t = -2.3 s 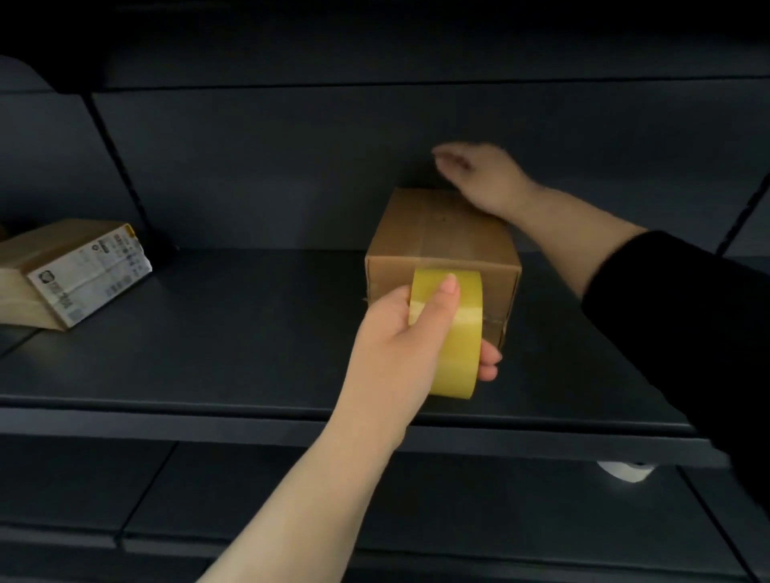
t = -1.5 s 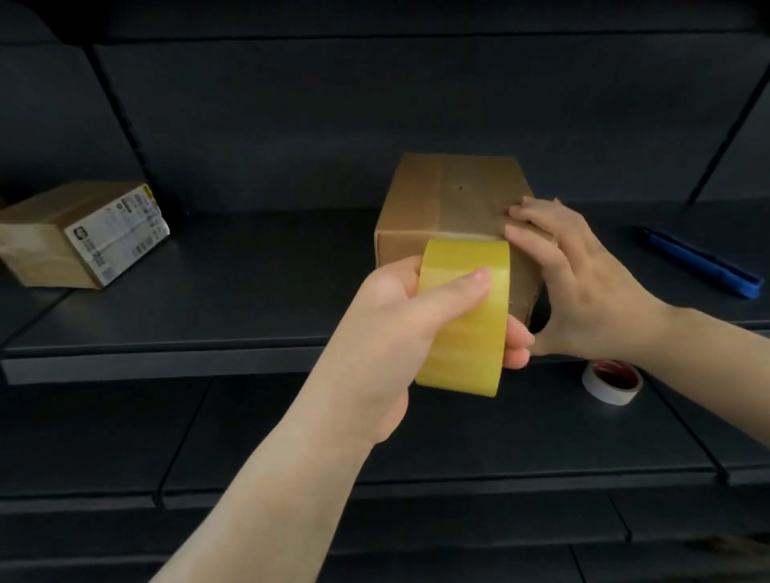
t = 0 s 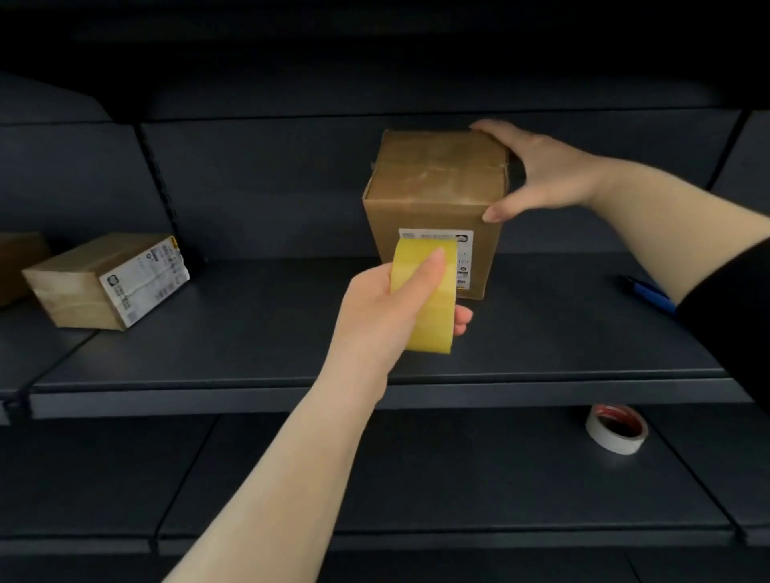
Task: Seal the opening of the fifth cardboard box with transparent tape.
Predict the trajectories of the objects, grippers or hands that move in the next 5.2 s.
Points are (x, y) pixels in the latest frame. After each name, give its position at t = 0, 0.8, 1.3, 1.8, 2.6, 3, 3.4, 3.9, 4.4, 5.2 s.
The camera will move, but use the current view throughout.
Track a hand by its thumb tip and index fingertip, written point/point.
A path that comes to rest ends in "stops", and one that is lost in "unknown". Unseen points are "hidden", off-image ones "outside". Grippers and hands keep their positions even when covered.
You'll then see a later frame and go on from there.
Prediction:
brown cardboard box: (436, 210) (435, 236) (424, 244) (430, 222) (433, 234) (433, 280) (420, 265) (406, 293) (393, 297) (391, 204)
yellowish roll of clear tape: (425, 296) (442, 278) (421, 335) (426, 309) (418, 347) (412, 344) (401, 370) (379, 374) (369, 376) (372, 269)
left hand: (450, 249)/(461, 272) (465, 238)/(475, 246) (438, 283)/(455, 300) (452, 289)/(459, 288) (440, 291)/(447, 320) (434, 279)/(435, 308) (421, 303)/(428, 332) (409, 363)/(418, 346) (393, 387)/(411, 357) (401, 229)/(408, 239)
right hand: (479, 217)/(470, 121) (481, 172)/(465, 142) (457, 184)/(474, 148) (462, 150)/(460, 159) (466, 155)/(448, 179) (463, 211)/(484, 221) (475, 379)/(456, 258) (452, 402)/(435, 274) (451, 391)/(435, 276) (443, 252)/(434, 136)

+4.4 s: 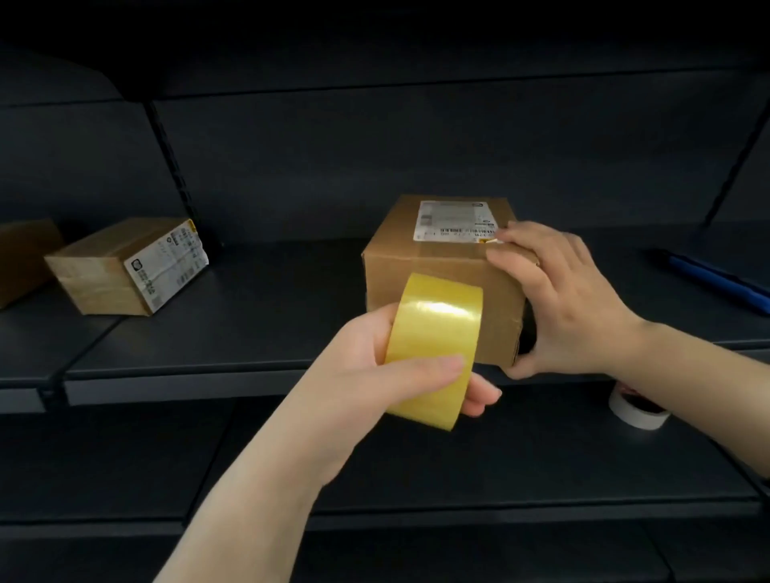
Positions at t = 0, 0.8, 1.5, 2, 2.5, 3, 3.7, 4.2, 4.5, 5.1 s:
brown cardboard box: (445, 270) (441, 178) (436, 199) (433, 201) (441, 193) (443, 199) (432, 231) stops
yellowish roll of clear tape: (434, 351) (426, 240) (424, 250) (430, 253) (440, 301) (457, 334) (455, 339) (446, 307) (446, 308) (440, 308)
left hand: (466, 360)/(477, 330) (460, 196)/(463, 208) (441, 200)/(455, 221) (455, 243)/(463, 234) (473, 292)/(474, 297) (484, 275)/(491, 306) (469, 275)/(480, 304) (450, 252)/(462, 275) (448, 259)/(462, 278) (440, 249)/(452, 269)
right hand: (493, 368)/(480, 249) (483, 226)/(473, 102) (475, 140)/(482, 98) (480, 107)/(484, 114) (483, 87)/(469, 136) (488, 91)/(470, 146) (454, 150)/(486, 151) (395, 197)/(407, 183) (403, 184)/(417, 173) (385, 201)/(398, 188)

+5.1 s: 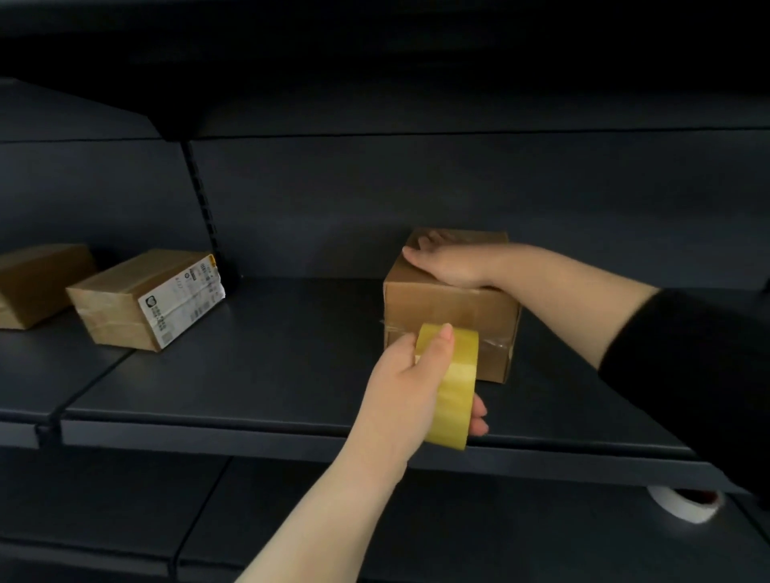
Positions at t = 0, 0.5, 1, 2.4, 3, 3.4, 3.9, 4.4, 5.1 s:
yellowish roll of clear tape: (448, 386) (449, 360) (448, 360) (451, 361) stops
blue utility knife: hidden hidden hidden hidden hidden (760, 354) (559, 307) (541, 339) (624, 363)
left hand: (452, 321)/(464, 342) (454, 304)/(462, 323) (451, 298)/(457, 321) (467, 324)/(435, 272) (469, 309)/(450, 259) (471, 309)/(447, 261) stops
right hand: (402, 251)/(418, 235) (401, 237)/(418, 220) (423, 246)/(426, 245) (434, 246)/(438, 233) (605, 222)/(608, 220) (744, 370)/outside (548, 311)/(508, 266) (539, 334)/(494, 307) (474, 268)/(458, 230)

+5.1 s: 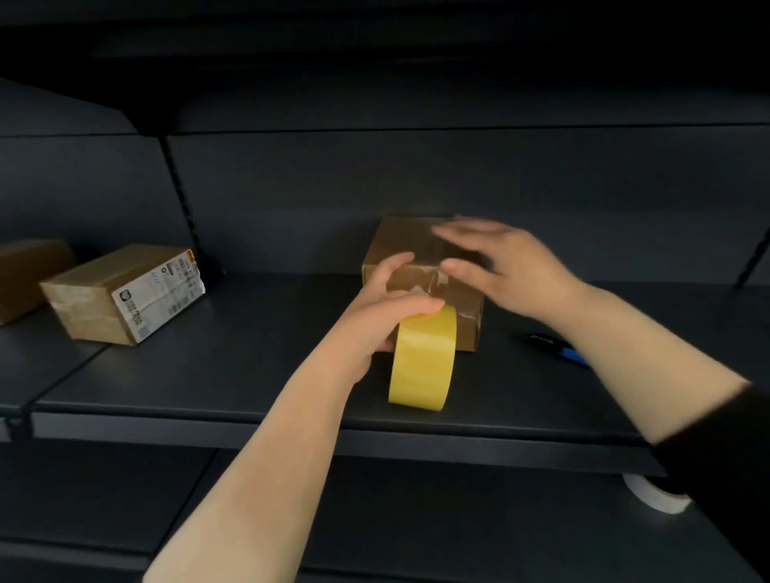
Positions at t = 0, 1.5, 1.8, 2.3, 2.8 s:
yellowish roll of clear tape: (423, 357) (305, 330) (298, 324) stops
blue utility knife: (570, 353) (570, 353) (570, 353) (560, 332) hidden
left hand: (444, 303)/(422, 252) (347, 314)/(338, 295) (349, 259)/(343, 239) (424, 303)/(381, 246) (415, 307)/(375, 260)
right hand: (439, 262)/(429, 225) (418, 298)/(412, 243) (575, 304)/(574, 271) (559, 344)/(557, 320) (529, 284)/(533, 270)

